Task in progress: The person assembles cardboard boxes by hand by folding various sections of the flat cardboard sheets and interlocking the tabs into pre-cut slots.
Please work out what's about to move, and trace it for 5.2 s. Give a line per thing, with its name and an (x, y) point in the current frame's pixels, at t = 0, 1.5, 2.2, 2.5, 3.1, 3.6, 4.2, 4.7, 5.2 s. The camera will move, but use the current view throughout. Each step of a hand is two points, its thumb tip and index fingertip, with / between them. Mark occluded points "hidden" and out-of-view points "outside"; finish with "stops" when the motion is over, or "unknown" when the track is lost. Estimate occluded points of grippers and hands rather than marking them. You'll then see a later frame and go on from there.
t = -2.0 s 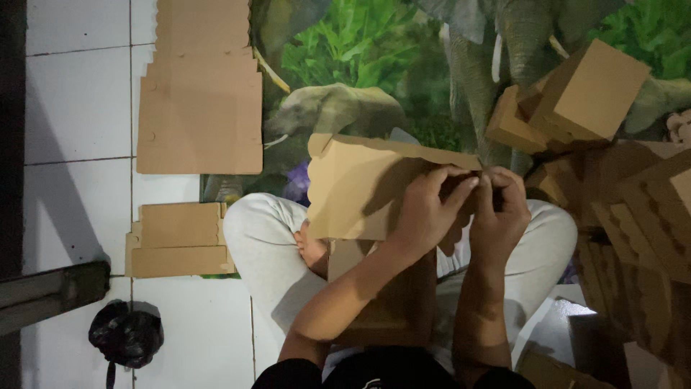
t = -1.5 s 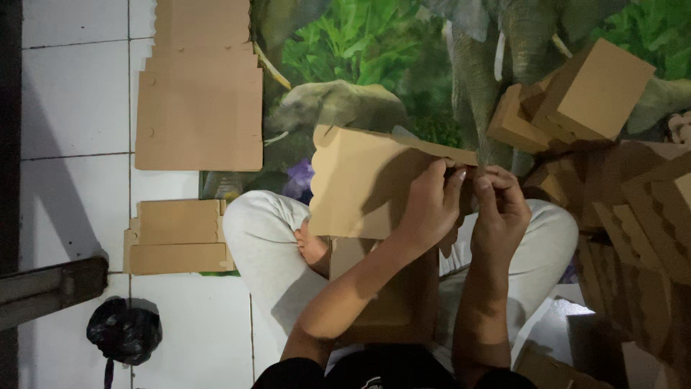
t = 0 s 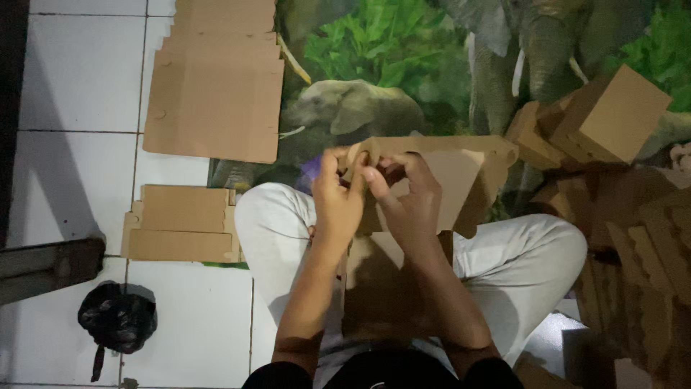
brown cardboard box with scalloped lid: (412, 221) (414, 226) (413, 223) (419, 228) (441, 166) (411, 149) (403, 155) (400, 157) (398, 158)
left hand: (364, 157)/(356, 157) (370, 172)/(373, 173) (391, 179)/(375, 143) (379, 178)/(381, 137) (384, 116)/(398, 82) (353, 167)/(356, 143) (363, 176)/(346, 170) stops
right hand: (372, 167)/(386, 162) (391, 176)/(393, 179) (397, 182)/(393, 186) (398, 184)/(398, 184) (535, 133)/(538, 113) (467, 172)/(470, 159) (437, 182)/(446, 183) (435, 186)/(438, 190) (436, 192)/(434, 190)

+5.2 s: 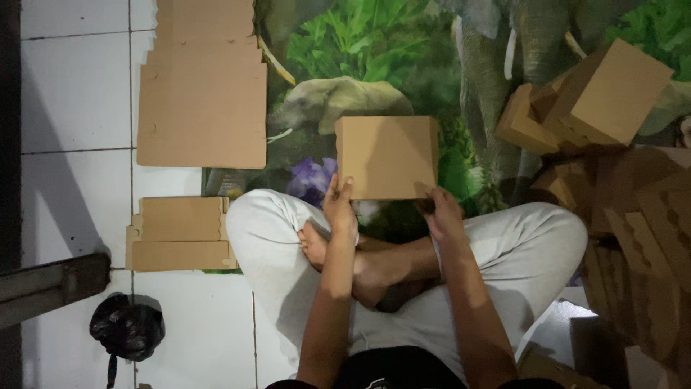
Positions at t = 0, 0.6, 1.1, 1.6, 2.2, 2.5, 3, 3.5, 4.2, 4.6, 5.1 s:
brown cardboard box with scalloped lid: (387, 158) (391, 158) (458, 218) (661, 299) outside hidden hidden hidden hidden hidden hidden
flat die-cut cardboard box blank: (180, 233) (180, 233) (180, 233) (180, 233) (180, 233) (180, 233) (180, 233) (180, 233) (177, 229) (174, 228) (143, 213)
left hand: (352, 176)/(334, 172) (351, 169)/(347, 171) (376, 231)/(372, 213) (601, 271)/(599, 242) (525, 290)/(533, 271) (405, 225)/(409, 214) (239, 258)/(225, 260) (210, 269)/(214, 269) (204, 258)/(203, 258) (205, 256)/(194, 258) (177, 235)/(185, 230)
right hand: (429, 188)/(428, 186) (431, 182)/(426, 188) (480, 317)/(488, 283) outside/(647, 383) outside (454, 305)/(450, 295) (243, 232)/(232, 227) (221, 254)/(205, 241) (224, 253)/(211, 242) (209, 252)/(208, 247) (203, 245)/(202, 229)

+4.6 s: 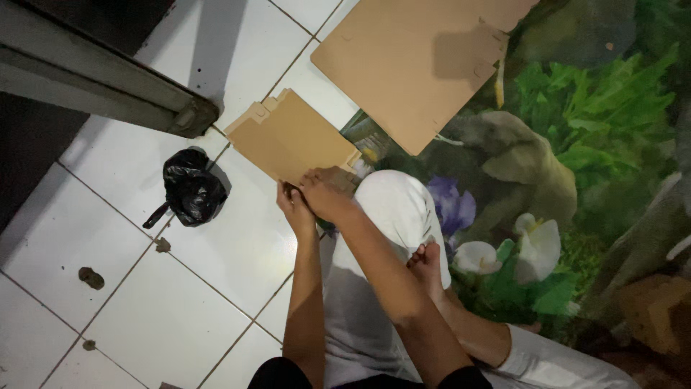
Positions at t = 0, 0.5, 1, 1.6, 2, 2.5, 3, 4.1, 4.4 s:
flat die-cut cardboard box blank: (292, 143) (366, 133) (602, 191) (616, 239) (635, 245) (639, 212) (660, 229) (658, 242) (672, 242)
left hand: (295, 187)/(281, 178) (301, 159)/(307, 158) (523, 235)/(495, 206) (496, 237)/(515, 210) (552, 209)/(556, 187) (558, 174)/(567, 152) (493, 203)/(479, 162) (515, 213)/(511, 212) (520, 239)/(523, 210)
right hand: (304, 189)/(302, 180) (324, 192)/(334, 178) (540, 245)/(552, 236) (508, 254)/(514, 244) (509, 258)/(519, 247) (508, 253)/(515, 240) (553, 251)/(592, 262) (555, 260)/(569, 245) (576, 256)/(572, 250)

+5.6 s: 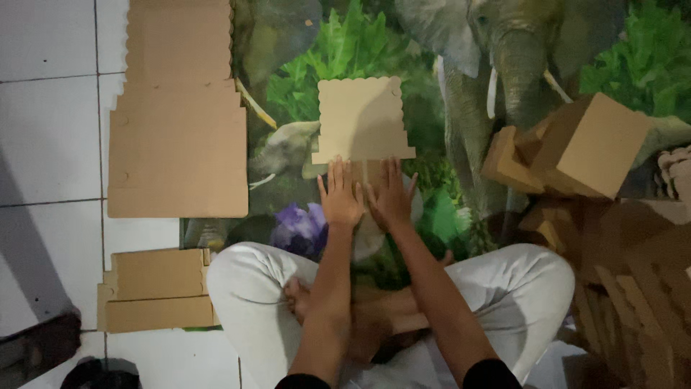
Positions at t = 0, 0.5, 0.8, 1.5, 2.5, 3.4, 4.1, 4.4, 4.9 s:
left hand: (359, 184)/(348, 160) (358, 193)/(349, 170) (357, 200)/(348, 176) (358, 202)/(348, 178) (358, 202)/(348, 178) (358, 202)/(349, 178) (359, 193)/(349, 170) (359, 200)/(349, 178) (360, 193)/(351, 171)
right hand: (369, 186)/(383, 161) (367, 195)/(382, 171) (366, 204)/(384, 181) (365, 203)/(384, 181) (366, 204)/(384, 182) (366, 204)/(384, 182) (366, 196)/(384, 173) (368, 201)/(383, 181) (366, 194)/(383, 174)

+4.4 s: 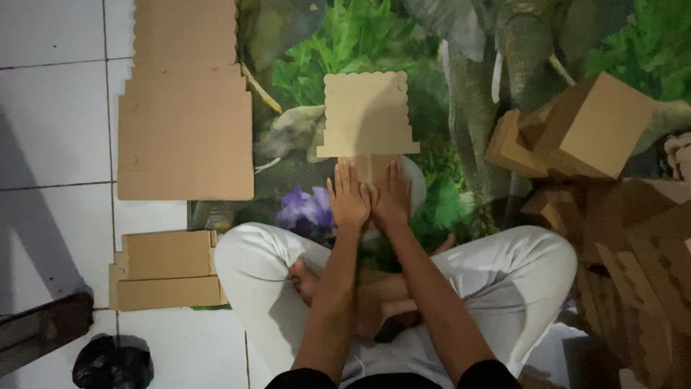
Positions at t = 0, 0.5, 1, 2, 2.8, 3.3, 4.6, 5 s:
left hand: (363, 185)/(353, 163) (364, 178)/(355, 156) (348, 167)/(317, 158) (365, 167)/(354, 146) (366, 174)/(355, 154) (385, 187)/(369, 175) (346, 270)/(318, 260) (386, 222)/(361, 211)
right hand: (371, 186)/(387, 167) (370, 179)/(386, 159) (387, 170)/(423, 160) (378, 165)/(390, 143) (374, 172)/(390, 149) (381, 224)/(387, 207) (391, 208)/(420, 189) (390, 209)/(422, 187)

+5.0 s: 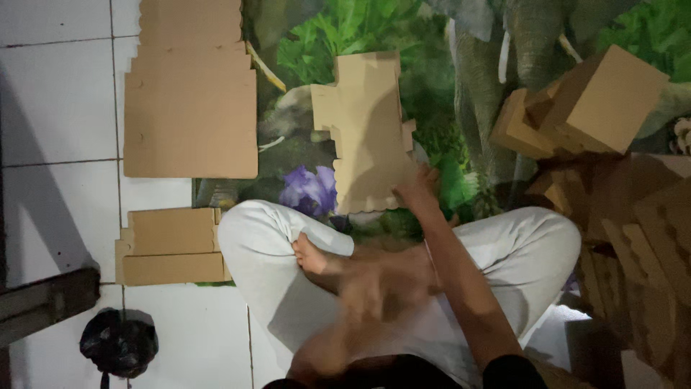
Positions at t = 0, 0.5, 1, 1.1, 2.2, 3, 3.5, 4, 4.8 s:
left hand: (387, 191)/(362, 181) (357, 187)/(333, 182) (365, 190)/(348, 165) (362, 181)/(344, 158) (358, 207)/(347, 181) (372, 209)/(352, 198) (353, 194)/(348, 188) (364, 211)/(358, 184) (359, 192)/(347, 184)
right hand: (392, 190)/(425, 169) (401, 193)/(416, 176) (394, 192)/(404, 165) (393, 192)/(403, 159) (402, 201)/(414, 179) (404, 210)/(408, 200) (407, 196)/(408, 189) (403, 202)/(402, 190) (390, 216)/(398, 190)

